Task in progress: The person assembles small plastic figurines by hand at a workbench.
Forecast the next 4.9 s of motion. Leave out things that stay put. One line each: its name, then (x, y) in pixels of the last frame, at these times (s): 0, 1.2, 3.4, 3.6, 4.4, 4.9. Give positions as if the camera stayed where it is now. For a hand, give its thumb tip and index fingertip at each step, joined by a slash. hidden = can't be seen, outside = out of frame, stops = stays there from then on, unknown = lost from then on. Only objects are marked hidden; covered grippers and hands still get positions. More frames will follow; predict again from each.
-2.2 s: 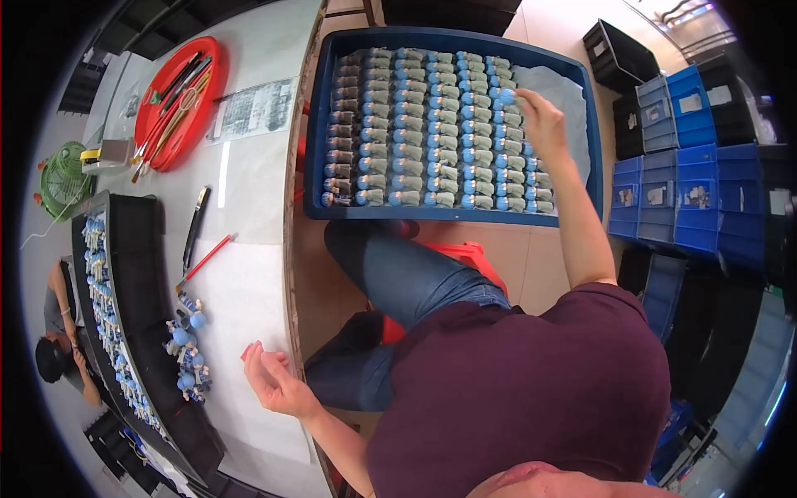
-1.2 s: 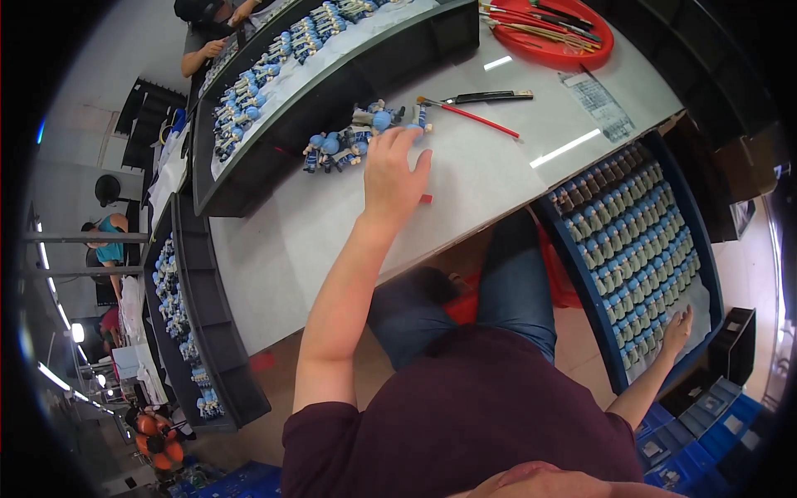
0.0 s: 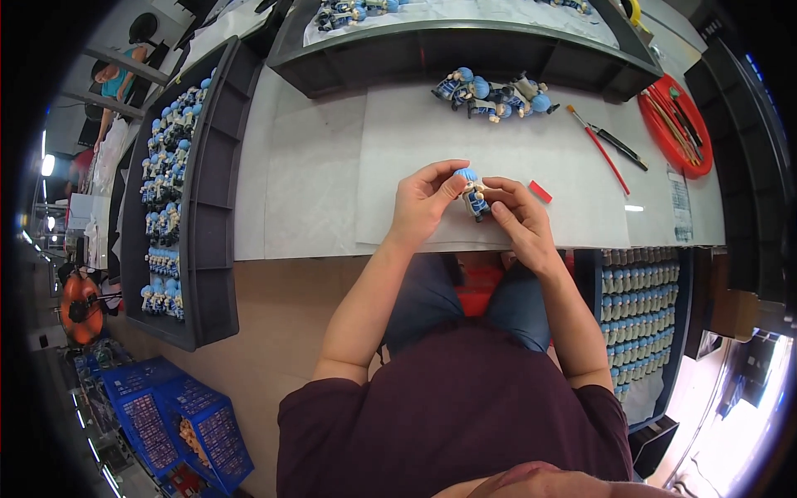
blue-haired figurine: hidden hidden hidden hidden (486, 187) (467, 190)
left hand: (462, 178)/(467, 163) (460, 187)/(462, 159) (503, 116)/(511, 101) (503, 106)/(510, 93) (465, 179)/(468, 160) (458, 173)/(462, 158)
right hand: (495, 205)/(486, 182) (496, 218)/(497, 173) (665, 338)/(672, 334) (654, 296)/(660, 288) (480, 202)/(472, 183) (475, 209)/(477, 166)

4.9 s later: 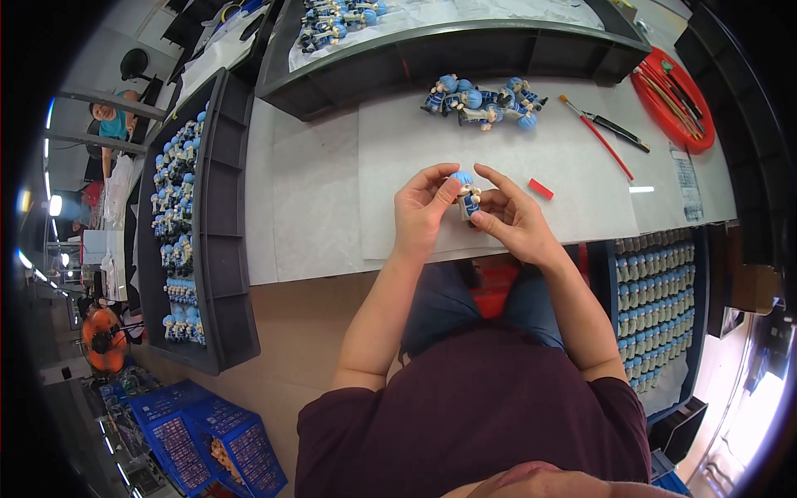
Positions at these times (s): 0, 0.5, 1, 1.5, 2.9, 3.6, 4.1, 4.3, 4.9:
blue-haired figurine: (467, 197) (468, 195) (469, 192) (467, 188) (688, 333) hidden hidden hidden hidden
blue-haired figurine: (518, 117) (518, 117) (518, 117) (518, 117) (518, 117) (518, 117) (518, 117) (506, 134) (469, 186)
left hand: (454, 181)/(458, 165) (447, 177)/(458, 168) (446, 174)/(456, 165) (449, 184)/(452, 162) (433, 184)/(439, 169) (440, 191)/(444, 177) (502, 148)/(514, 129) (515, 124)/(532, 118) (466, 181)/(460, 165)
right hand: (476, 215)/(475, 171) (482, 214)/(476, 171) (473, 228)/(478, 176) (477, 220)/(486, 170) (682, 336)/(692, 336) (653, 376)/(652, 378) (689, 355)/(690, 358) (698, 314)/(703, 305) (491, 208)/(497, 178)

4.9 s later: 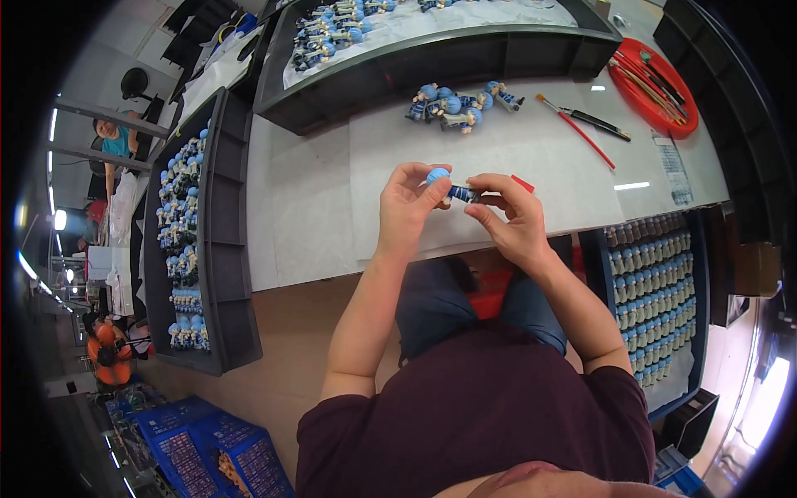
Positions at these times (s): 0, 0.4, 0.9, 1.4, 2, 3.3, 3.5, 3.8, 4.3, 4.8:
blue-haired figurine: (452, 188) (453, 196) (451, 199) (440, 198) (443, 198) (450, 202) (449, 198) (450, 199) (452, 206) (463, 212)
left hand: (445, 181)/(440, 168) (434, 198)/(437, 177) (443, 209)/(437, 183) (420, 192)/(423, 173) (416, 189)/(423, 173) (428, 197)/(429, 176) (427, 202)/(423, 172) (429, 208)/(426, 173) (453, 215)/(444, 193) (465, 218)/(450, 206)
right hand: (470, 205)/(474, 177) (470, 193)/(466, 178) (471, 195)/(465, 179) (459, 207)/(457, 191) (450, 220)/(454, 194) (450, 228)/(455, 195) (454, 224)/(458, 181) (456, 217)/(462, 174) (513, 195)/(518, 161) (536, 175)/(526, 169)

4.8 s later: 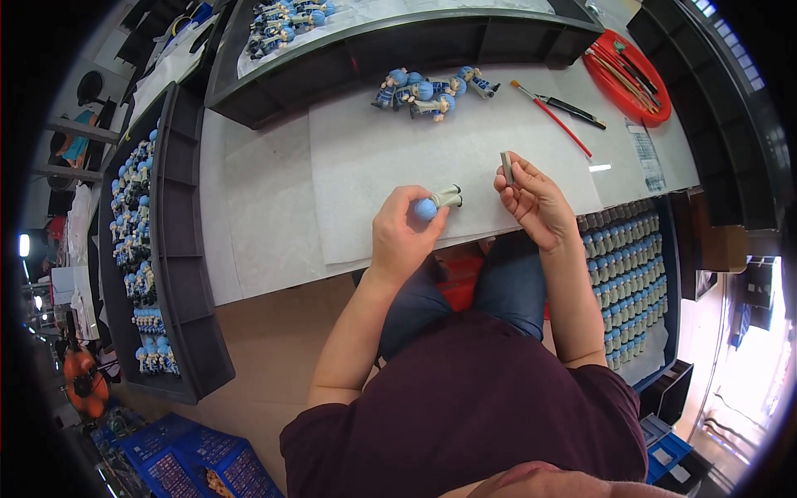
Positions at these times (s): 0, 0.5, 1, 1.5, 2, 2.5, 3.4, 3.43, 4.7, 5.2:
small red sanding block: (507, 168) (474, 196) (449, 192) (468, 179) (460, 180) (453, 189) (448, 186) (446, 185) (456, 196) (466, 167)
left hand: (442, 210)/(426, 198) (449, 217)/(438, 213) stops
right hand: (518, 164)/(505, 157) (479, 190)/(479, 177) (455, 192)/(459, 171) (473, 178)/(480, 166) (466, 175)/(473, 166) (462, 188)/(477, 167) (456, 183)/(474, 171) (456, 184)/(475, 172) (462, 191)/(471, 176) (470, 165)/(483, 152)

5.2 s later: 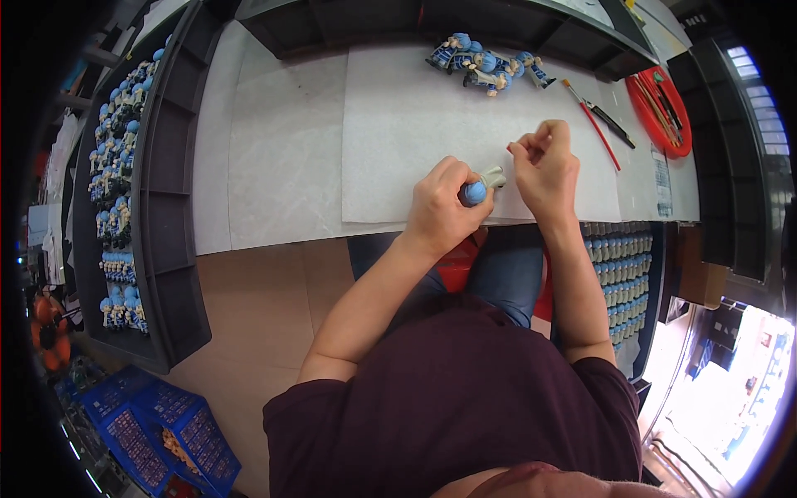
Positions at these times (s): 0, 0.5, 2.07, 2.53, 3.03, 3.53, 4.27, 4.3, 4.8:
blue-haired figurine: hidden hidden hidden hidden (473, 65) (473, 158) stops
small red sanding block: (511, 147) (532, 133) (546, 142) stops
left hand: (488, 192)/(472, 184) (486, 193)/(477, 183) (453, 182)/(458, 164) (484, 90)/(496, 72) (465, 77)/(483, 61) (462, 140)/(465, 126) (463, 141)/(470, 128) (462, 141)/(470, 128) (469, 152)/(466, 130)
right hand: (515, 146)/(534, 138) (540, 134)/(558, 126) (613, 347)/(612, 347) (648, 323)/(656, 323) (594, 220)/(600, 205) (491, 176)/(486, 149) (484, 191)/(490, 148) (484, 191)/(491, 147) (494, 181)/(505, 140)

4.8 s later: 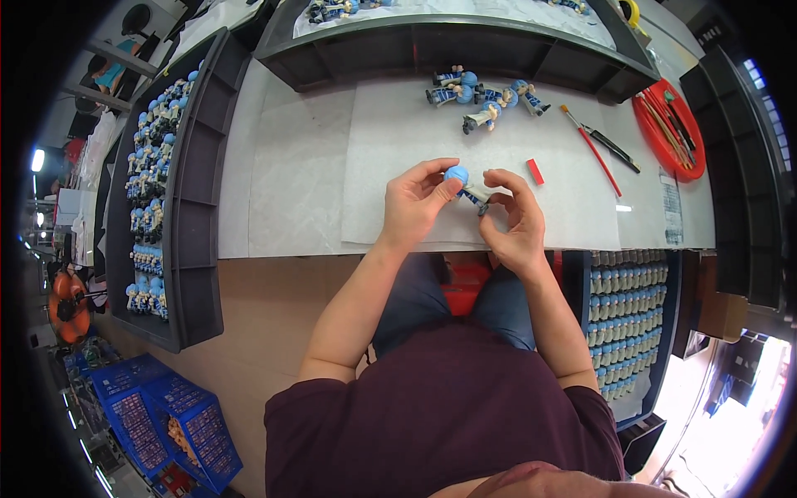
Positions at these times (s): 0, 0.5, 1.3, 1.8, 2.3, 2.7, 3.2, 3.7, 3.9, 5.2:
blue-haired figurine: (467, 188) (474, 182) (482, 192) (483, 191) (484, 195) stops
small red sanding block: (536, 172) (536, 172) (525, 174) (501, 184) (491, 183) (491, 192) (489, 196) (506, 172) (497, 180) (497, 176)
left hand: (458, 183)/(458, 162) (459, 186)/(462, 157) (481, 217)/(476, 187) (485, 214)/(478, 188) (488, 221)/(481, 198) (490, 221)/(482, 198) unknown
right hand: (485, 211)/(493, 171) (487, 202)/(500, 166) (528, 180)/(531, 169) (504, 193)/(507, 184) (500, 186)/(516, 174) (499, 193)/(520, 189) (500, 193)/(520, 196) (515, 174)/(532, 178) stops

